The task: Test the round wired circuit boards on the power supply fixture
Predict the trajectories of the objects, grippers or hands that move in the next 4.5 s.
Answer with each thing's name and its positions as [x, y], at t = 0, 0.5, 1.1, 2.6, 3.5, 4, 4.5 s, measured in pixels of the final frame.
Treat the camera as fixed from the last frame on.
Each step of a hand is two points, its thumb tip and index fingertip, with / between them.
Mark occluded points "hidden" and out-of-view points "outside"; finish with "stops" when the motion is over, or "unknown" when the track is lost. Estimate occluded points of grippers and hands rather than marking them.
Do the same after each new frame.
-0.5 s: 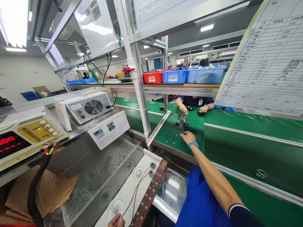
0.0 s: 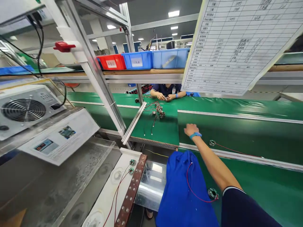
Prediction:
round green circuit board with red and black wires: [213, 143] [183, 143] outside outside outside outside [153, 130]
right hand: [184, 129]/[186, 127] [180, 146]/[182, 145] outside outside outside outside [152, 128]/[156, 128]

